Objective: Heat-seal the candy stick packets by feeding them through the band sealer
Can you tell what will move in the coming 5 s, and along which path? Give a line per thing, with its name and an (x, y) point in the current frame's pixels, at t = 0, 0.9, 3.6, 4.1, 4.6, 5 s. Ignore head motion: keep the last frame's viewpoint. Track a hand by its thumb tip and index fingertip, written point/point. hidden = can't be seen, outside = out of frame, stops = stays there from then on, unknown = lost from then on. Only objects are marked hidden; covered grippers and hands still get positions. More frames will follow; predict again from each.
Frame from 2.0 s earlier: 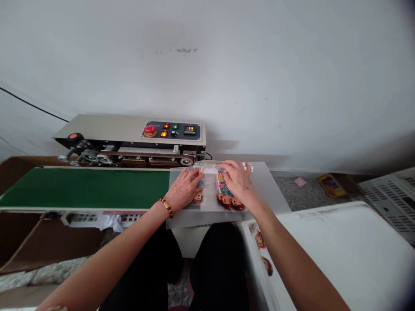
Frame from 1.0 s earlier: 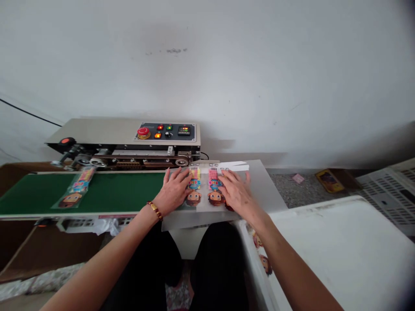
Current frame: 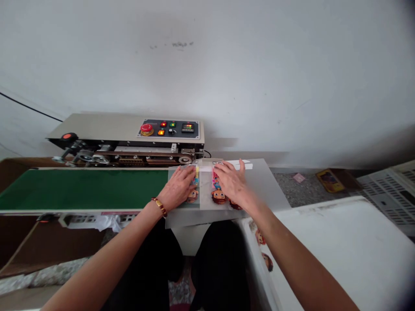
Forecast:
candy stick packet: (193, 186) (82, 182) hidden hidden hidden hidden
candy stick packet: (218, 186) (201, 187) hidden hidden hidden hidden
candy stick packet: hidden hidden (265, 302) (291, 307) (271, 246) (230, 214)
right hand: (222, 175)/(212, 174) (209, 167)/(201, 168) outside/(257, 297) outside (305, 257)/(293, 239) (233, 196)/(231, 198)

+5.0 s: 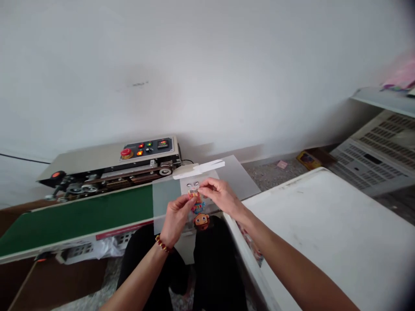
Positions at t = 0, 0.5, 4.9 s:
candy stick packet: (198, 206) (188, 190) hidden
bunch of candy stick packets: (255, 248) hidden (279, 251)
left hand: (198, 198)/(200, 199) (178, 191)/(181, 182) unknown
right hand: (198, 190)/(199, 193) (185, 173)/(186, 175) (266, 255)/(266, 236)

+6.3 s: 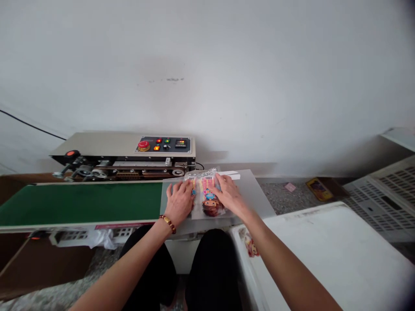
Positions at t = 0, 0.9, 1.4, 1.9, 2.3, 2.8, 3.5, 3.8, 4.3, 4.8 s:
candy stick packet: (191, 194) (134, 195) (134, 195) (134, 195) hidden hidden hidden hidden hidden hidden
candy stick packet: hidden (191, 193) (184, 196) (153, 194) (108, 195) (108, 195) hidden hidden hidden hidden
candy stick packet: hidden hidden (198, 194) (191, 194) (181, 196) (121, 195) (121, 195) hidden hidden hidden
candy stick packet: hidden hidden hidden hidden hidden (197, 195) (192, 196) (192, 196) (180, 196) (123, 196)
left hand: (190, 194)/(193, 184) (182, 191)/(187, 184) (184, 194)/(188, 185) (169, 190)/(175, 182) (179, 195)/(184, 186) (195, 195)/(198, 184) (192, 198)/(197, 185) (193, 198)/(197, 186) (178, 196)/(185, 182) (191, 196)/(195, 186)
right hand: (210, 186)/(214, 173) (194, 190)/(191, 184) (202, 192)/(199, 185) (195, 191)/(191, 185) (204, 189)/(198, 182) (206, 188)/(199, 185) (200, 177)/(194, 178) (199, 178)/(194, 179) (212, 185)/(204, 185) (199, 183)/(194, 183)

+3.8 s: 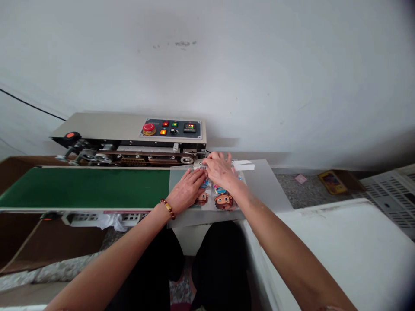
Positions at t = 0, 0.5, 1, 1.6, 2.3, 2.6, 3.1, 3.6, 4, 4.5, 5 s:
bunch of candy stick packets: (223, 190) (223, 187) (224, 189) (224, 190) (220, 186) (228, 187) (231, 187) (229, 186) (226, 183) (227, 185) (233, 184)
candy stick packet: (203, 187) (190, 186) (129, 183) (129, 183) hidden hidden hidden hidden hidden hidden hidden
candy stick packet: hidden hidden (206, 186) (205, 187) (155, 180) (117, 183) (117, 183) hidden hidden hidden hidden
candy stick packet: hidden hidden hidden hidden (207, 183) (204, 187) (201, 187) (178, 184) (127, 181) (127, 181) hidden
candy stick packet: hidden hidden hidden hidden hidden (215, 185) (215, 189) (214, 185) (203, 185) (171, 183) (106, 183)
candy stick packet: hidden hidden hidden hidden hidden hidden hidden hidden hidden (218, 185) (204, 186)
left hand: (203, 187)/(208, 175) (187, 185)/(194, 170) (201, 186)/(205, 175) (203, 188)/(208, 175) (171, 182)/(176, 174) (205, 186)/(209, 175) (202, 188)/(206, 175) (178, 183)/(181, 173) (201, 184)/(206, 174) (173, 182)/(176, 173) (200, 185)/(206, 174)
right hand: (210, 167)/(203, 167) (225, 175)/(215, 175) (210, 172)/(205, 171) (210, 166)/(202, 167) (212, 179)/(204, 176) (220, 178)/(213, 175) (205, 165)/(199, 167) (223, 177)/(214, 178) (215, 176)/(207, 175) (208, 179)/(203, 175) (230, 179)/(221, 174)

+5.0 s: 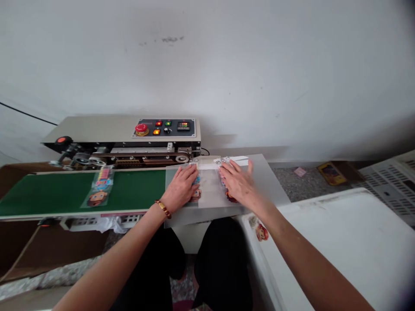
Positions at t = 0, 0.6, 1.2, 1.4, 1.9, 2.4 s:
candy stick packet: (195, 185) (51, 185) (51, 185) (51, 185) hidden hidden
candy stick packet: hidden (203, 183) (171, 183) (149, 178) (81, 186) (81, 186)
candy stick packet: hidden hidden (213, 185) (201, 183) (202, 184) (188, 184)
left hand: (197, 184)/(202, 173) (191, 182)/(195, 172) (172, 184)/(177, 170) (172, 179)/(177, 170) (200, 184)/(204, 172) (186, 183)/(192, 173)
right hand: (226, 176)/(218, 172) (207, 172)/(200, 168) (214, 182)/(204, 173) (202, 177)/(197, 171) (208, 166)/(202, 165) (230, 175)/(222, 170)

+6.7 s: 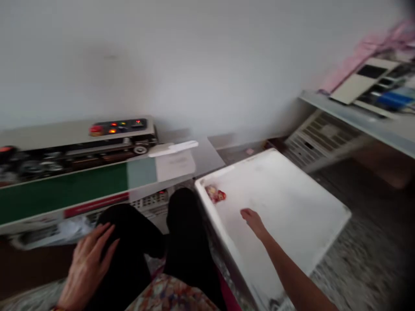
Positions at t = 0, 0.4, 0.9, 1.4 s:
left hand: (114, 242)/(116, 225) (129, 224)/(133, 206) unknown
right hand: (241, 211)/(240, 214) (220, 206)/(218, 189) (208, 201)/(211, 188) (207, 199)/(210, 188)

